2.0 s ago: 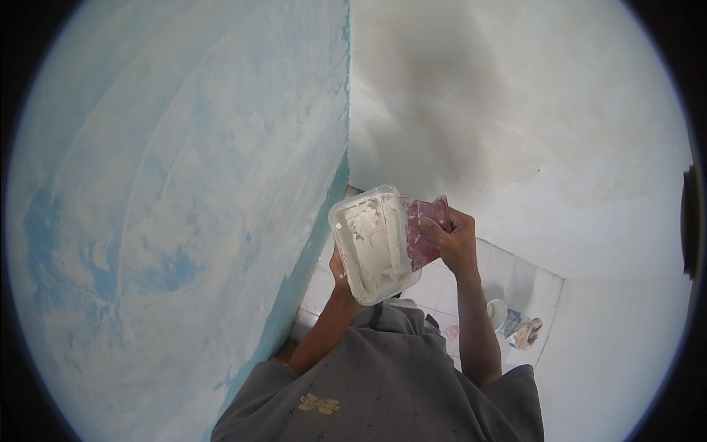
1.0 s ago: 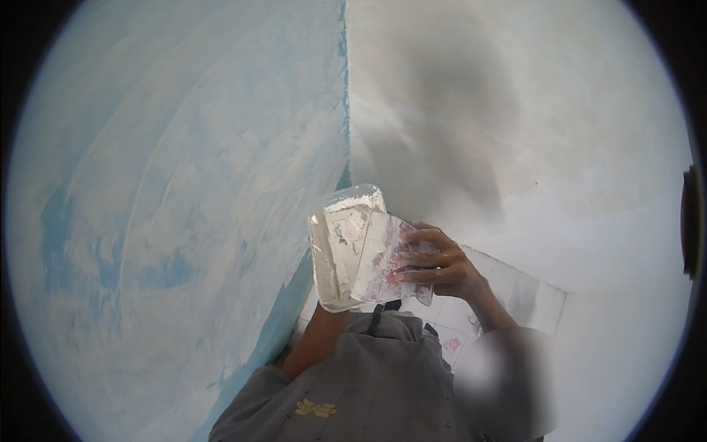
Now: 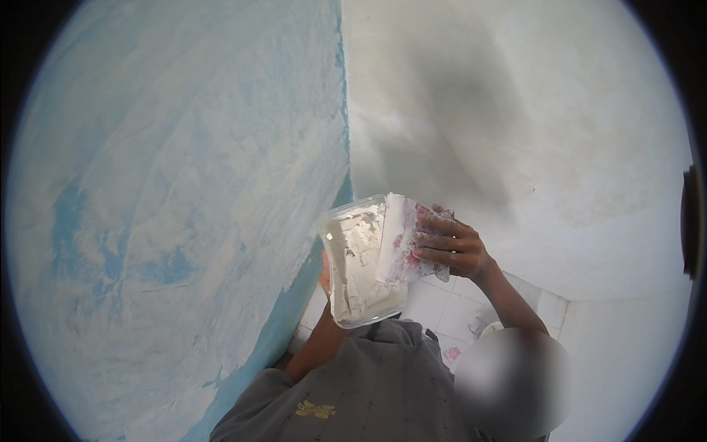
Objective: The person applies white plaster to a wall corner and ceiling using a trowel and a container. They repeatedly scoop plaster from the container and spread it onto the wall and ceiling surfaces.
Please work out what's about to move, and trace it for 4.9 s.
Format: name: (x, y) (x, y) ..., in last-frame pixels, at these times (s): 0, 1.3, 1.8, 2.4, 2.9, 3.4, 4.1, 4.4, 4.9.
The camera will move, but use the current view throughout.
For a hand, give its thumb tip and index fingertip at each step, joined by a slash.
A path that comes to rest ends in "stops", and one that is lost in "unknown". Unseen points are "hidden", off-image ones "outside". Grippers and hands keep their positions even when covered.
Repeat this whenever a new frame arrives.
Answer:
clear plastic tub of white plaster: hidden hidden hidden (367, 259) (370, 262) (369, 261) (384, 289) (357, 304) (335, 270)
red plastic plaster scraper: (411, 240) (417, 230) (441, 202) (436, 252) (402, 242) (410, 261) (408, 277) (372, 292) (347, 266)
right hand: (419, 261)/(414, 252) (418, 252)/(419, 242) (446, 214)/(445, 208) (442, 254)/(448, 244) (407, 243)/(409, 236) (409, 267)/(416, 260) (417, 267)/(420, 249) (411, 266)/(414, 261) (365, 248)/(374, 233)

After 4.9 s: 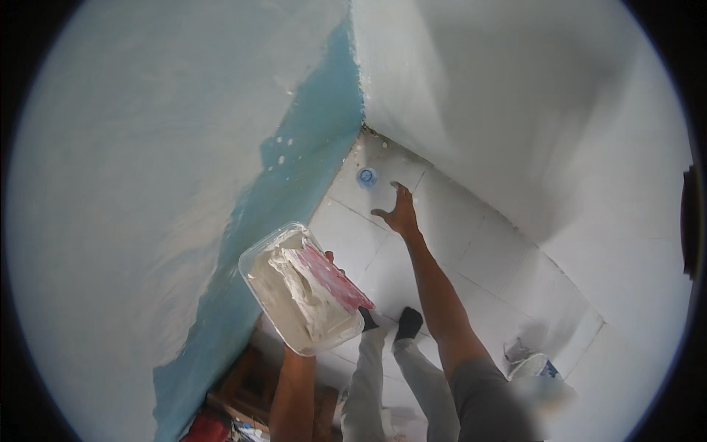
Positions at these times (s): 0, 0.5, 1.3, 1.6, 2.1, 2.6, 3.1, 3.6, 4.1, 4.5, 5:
clear plastic tub of white plaster: (302, 288) (309, 226) (415, 429) outside outside outside outside outside outside outside outside
red plastic plaster scraper: (331, 281) (337, 218) (500, 406) (541, 438) outside outside outside (523, 428) outside outside outside
clear plastic water bottle: (367, 177) (355, 172) hidden hidden hidden hidden hidden hidden outside (445, 322) (424, 307)
left hand: (275, 293)/(303, 268) (273, 248)/(299, 228) (308, 425)/(361, 388) outside/(394, 439) outside outside outside outside/(413, 404) outside outside outside/(310, 439)
right hand: (372, 212)/(393, 184) (344, 181)/(359, 166) outside outside outside unknown

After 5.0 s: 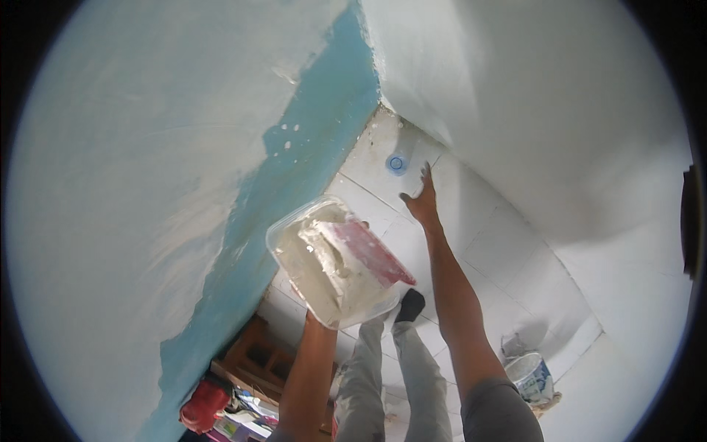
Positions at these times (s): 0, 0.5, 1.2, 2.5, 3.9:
clear plastic tub of white plaster: (334, 263) (358, 275) (329, 380) (384, 315) (362, 343)
red plastic plaster scraper: (368, 252) (377, 269) (353, 373) outside outside
left hand: (303, 258)/(331, 226) (302, 276)/(331, 233) (280, 408)/(275, 279) (278, 263)/(368, 215) (259, 323)/(331, 276)
right hand: (401, 192)/(425, 164) (376, 290)/(399, 257) (397, 414)/(389, 361) outside outside

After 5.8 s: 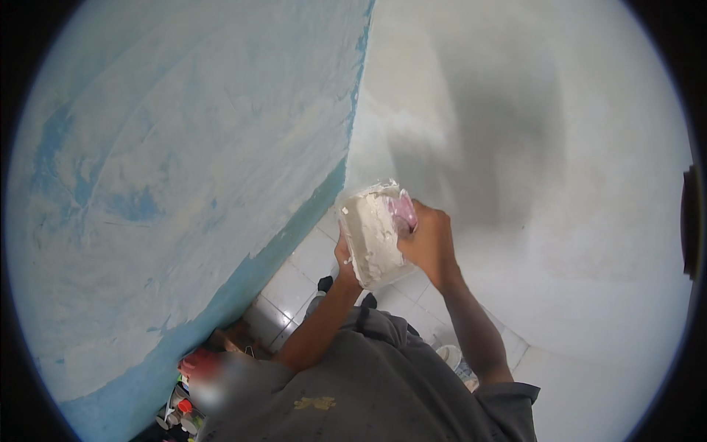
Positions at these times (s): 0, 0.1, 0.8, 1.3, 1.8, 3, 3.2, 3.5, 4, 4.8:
clear plastic tub of white plaster: (374, 235) (375, 235) (367, 231) (377, 235) (374, 233) (370, 233) (367, 227) (351, 225) (360, 220) (324, 248)
red plastic plaster scraper: (401, 218) (399, 219) (390, 230) (384, 225) (388, 223) (402, 218) (384, 223) (401, 221) (411, 208) (385, 246)
left hand: (346, 222)/(374, 203) (347, 221)/(375, 202) (341, 219)/(362, 202) (353, 227)/(369, 203) (347, 219)/(372, 204) (335, 224)/(365, 203) (337, 220)/(364, 197) (319, 219)/(350, 197) (321, 216)/(354, 191) (293, 241)/(322, 224)
right hand: (399, 224)/(404, 214) (399, 227)/(402, 216) (389, 225)/(393, 220) (388, 226)/(389, 212) (393, 236)/(396, 222) (401, 222)/(406, 216) (388, 218)/(392, 210) (401, 213)/(403, 208) (418, 200)/(417, 192) (386, 251)/(379, 241)

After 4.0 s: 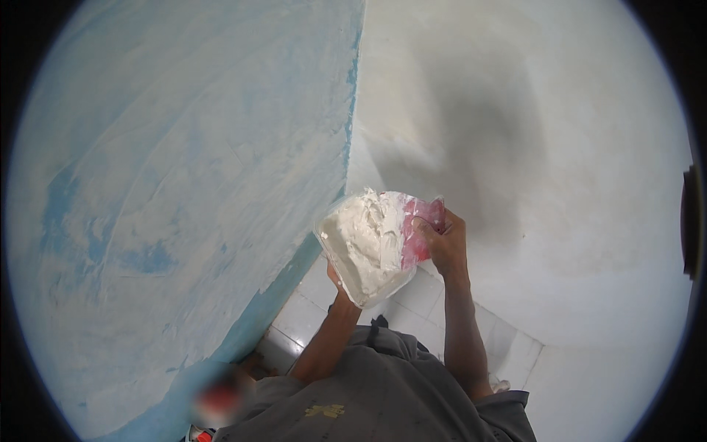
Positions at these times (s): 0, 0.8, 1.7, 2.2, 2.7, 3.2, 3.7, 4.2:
clear plastic tub of white plaster: (365, 248) (333, 277) (336, 286) (341, 280) (348, 283) (352, 282) (349, 279) (338, 278)
red plastic plaster scraper: (412, 231) (391, 269) (414, 264) (376, 273) (348, 284) (385, 275) (361, 270) (344, 278)
left hand: (327, 247)/(356, 220) (302, 273)/(328, 255) (300, 279)/(336, 264) (304, 275)/(336, 250) (320, 273)/(352, 260) (323, 273)/(349, 254) (320, 273)/(345, 257) (313, 273)/(336, 256)
right hand: (418, 222)/(416, 215) (393, 273)/(385, 265) (424, 271)/(418, 260) (376, 281)/(381, 269) (355, 294)/(356, 282) (383, 271)/(385, 262) (361, 274)/(369, 269) (348, 283)/(352, 274)

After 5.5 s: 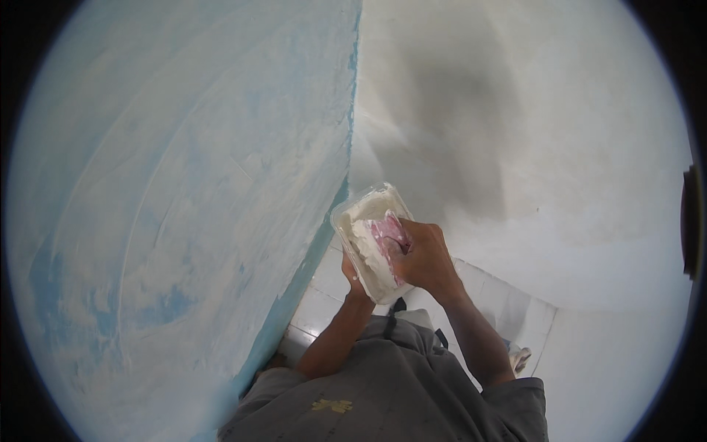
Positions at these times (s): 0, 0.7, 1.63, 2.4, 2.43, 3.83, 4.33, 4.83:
clear plastic tub of white plaster: (373, 243) (375, 239) (392, 243) (403, 249) (401, 246) (393, 253) (387, 256) hidden
red plastic plaster scraper: (387, 240) (385, 239) (416, 237) (428, 227) (423, 227) (415, 237) (443, 234) (447, 234)
left hand: (344, 243)/(371, 219) (348, 240)/(371, 217) (368, 242)/(386, 219) (372, 249)/(390, 219) (370, 248)/(388, 217) (361, 257)/(381, 224) (348, 265)/(375, 231) unknown
right hand: (393, 241)/(395, 233) (389, 248)/(395, 239) (414, 243)/(417, 235) (436, 228)/(433, 218) (432, 230)/(428, 219) (419, 241)/(421, 233) (444, 225)/(444, 222) (451, 223)/(450, 220)

